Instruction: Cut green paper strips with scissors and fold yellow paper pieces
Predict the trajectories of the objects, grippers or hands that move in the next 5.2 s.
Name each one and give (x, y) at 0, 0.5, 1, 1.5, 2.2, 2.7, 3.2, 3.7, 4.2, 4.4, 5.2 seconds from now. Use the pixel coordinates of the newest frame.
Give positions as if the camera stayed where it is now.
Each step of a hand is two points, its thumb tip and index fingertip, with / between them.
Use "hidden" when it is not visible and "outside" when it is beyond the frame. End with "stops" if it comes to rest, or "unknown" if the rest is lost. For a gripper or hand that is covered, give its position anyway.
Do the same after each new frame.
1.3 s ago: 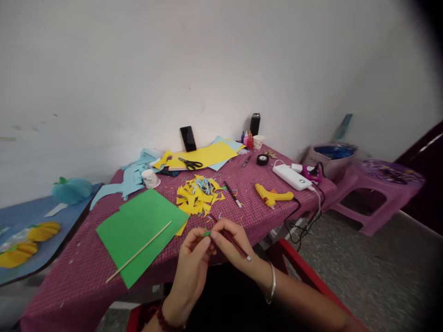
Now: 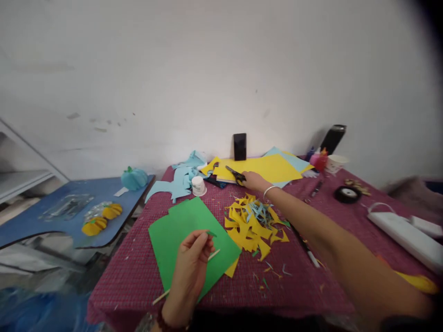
small green paper piece: (212, 234) (224, 242) (272, 300) (277, 312) (308, 318) (305, 312) (301, 307) (295, 303) stops
black-handled scissors: (236, 175) (249, 173) (312, 305) outside outside outside outside outside stops
left hand: (209, 235)/(206, 234) (224, 240)/(217, 238) (276, 307)/(261, 290) (276, 309)/(267, 314) (309, 318)/(295, 310) (315, 322)/(293, 308) (312, 317)/(290, 308) (307, 311)/(286, 302) (307, 309)/(289, 304) (308, 312)/(288, 304) (308, 310)/(286, 295)

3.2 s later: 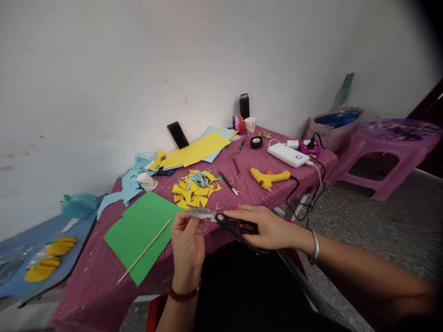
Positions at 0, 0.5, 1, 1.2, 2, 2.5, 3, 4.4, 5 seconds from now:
black-handled scissors: (230, 224) (230, 224) (230, 224) (231, 223) (230, 224) (229, 225) (230, 224) (229, 228) (229, 233)
right hand: (242, 233)/(221, 213) (242, 233)/(222, 214) (244, 234)/(223, 214) (244, 234)/(223, 215) (244, 234)/(223, 214) (244, 235)/(223, 214) (239, 239)/(222, 224) (240, 238)/(222, 218) (234, 250)/(218, 228)

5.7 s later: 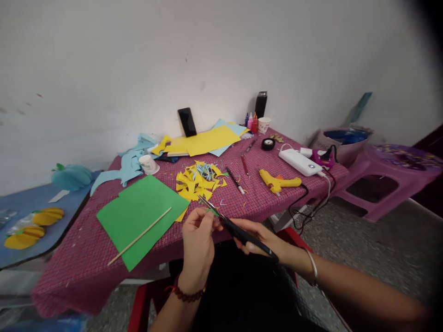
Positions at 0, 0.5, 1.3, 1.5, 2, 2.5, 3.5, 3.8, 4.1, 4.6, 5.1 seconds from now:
small green paper piece: (211, 212) (212, 212) (214, 216) (213, 216) (215, 217) (214, 218) (215, 220) (215, 221) (214, 221) (185, 211) (178, 208)
black-handled scissors: (235, 230) (235, 229) (238, 229) (239, 229) (242, 230) (245, 231) (245, 229) (245, 229) (245, 229) (209, 157) (203, 149)
left hand: (215, 211)/(211, 221) (214, 211)/(210, 219) (216, 213)/(210, 221) (216, 214)/(210, 221) (217, 215)/(211, 224) (217, 217)/(210, 222) (218, 218)/(212, 222) (218, 218)/(212, 220) (218, 218)/(212, 222) (186, 210)/(184, 214) (182, 209)/(178, 210)
right hand: (246, 249)/(223, 224) (246, 249)/(225, 223) (248, 248)/(226, 226) (249, 247)/(227, 225) (249, 247)/(227, 225) (250, 248)/(230, 223) (251, 247)/(231, 221) (251, 246)/(231, 222) (249, 247)/(230, 224) (215, 163)/(211, 157) (187, 183)/(188, 197)

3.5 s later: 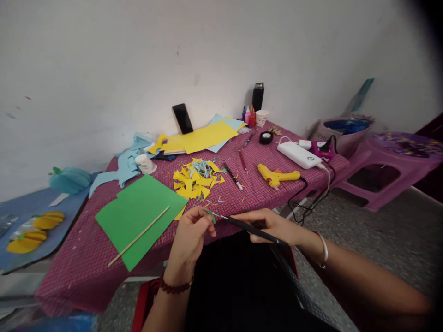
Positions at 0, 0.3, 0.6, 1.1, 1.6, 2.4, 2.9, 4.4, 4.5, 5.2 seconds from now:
small green paper piece: (211, 219) (211, 219) (211, 219) (180, 210) (173, 208) (199, 216) (205, 215) (212, 213) (209, 214) (212, 218)
black-handled scissors: (242, 226) (242, 225) (243, 226) (208, 154) (200, 146) stops
left hand: (214, 216)/(209, 220) (215, 216)/(208, 218) (214, 216)/(209, 221) (181, 209)/(180, 213) (177, 209)/(173, 210) (197, 218)/(200, 212) (186, 208)/(204, 214) (211, 218)/(211, 225) (210, 218)/(210, 227) (212, 221)/(210, 223)
right hand: (248, 243)/(228, 218) (248, 243)/(229, 219) (247, 244)/(228, 221) (212, 160)/(207, 154) (181, 182)/(184, 196) (203, 220)/(211, 226) (210, 219)/(216, 223) (212, 215)/(215, 222) (211, 216)/(215, 223) (212, 215)/(218, 219)

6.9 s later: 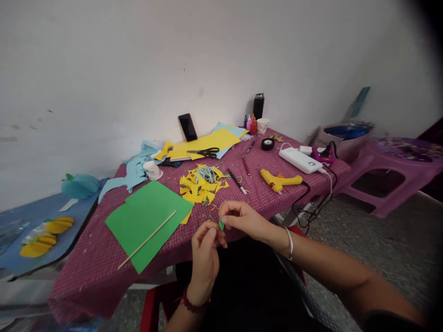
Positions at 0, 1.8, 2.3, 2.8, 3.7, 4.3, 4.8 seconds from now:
small green paper piece: (221, 224) (123, 197) (119, 199) (120, 197) (122, 193) stops
pile of yellow and blue paper scraps: (202, 184) (202, 184) (202, 184) (202, 184) (207, 180) (203, 182) (191, 178)
left hand: (217, 227)/(220, 232) (125, 193)/(125, 196) (123, 194)/(117, 199) (135, 182)/(129, 188) (193, 188)/(212, 170) (195, 171)/(201, 172) (184, 167)/(182, 170)

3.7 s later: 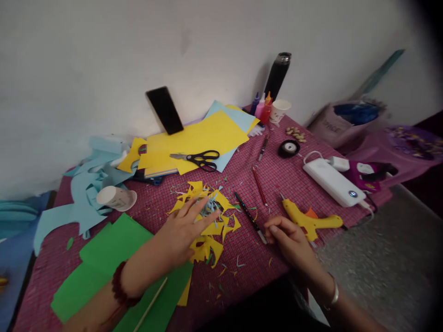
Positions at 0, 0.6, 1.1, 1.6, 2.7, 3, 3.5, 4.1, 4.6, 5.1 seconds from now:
pile of yellow and blue paper scraps: (206, 217) (202, 220) (181, 211) (180, 209) (172, 209) (174, 210) (189, 213) stops
large green paper sheet: (118, 263) (118, 263) (118, 263) (118, 263) (118, 263) (118, 263) (118, 263) (118, 263) (110, 298) (94, 304)
left hand: (188, 240)/(216, 212) (189, 210)/(198, 208) (169, 204)/(166, 201) (168, 202)/(168, 198) (169, 211)/(170, 210) (169, 210)/(173, 209) (176, 208)/(176, 205) (164, 299)/(165, 265) (145, 324)/(160, 287) (107, 319)/(110, 323)
right hand: (269, 227)/(265, 229) (268, 226)/(264, 229) (266, 228)/(262, 229) (265, 229)/(261, 230) (181, 228)/(182, 227) (190, 221)/(193, 225) (221, 238)/(215, 231) (191, 275)/(187, 272) (193, 265)/(190, 263) (172, 319)/(166, 316)

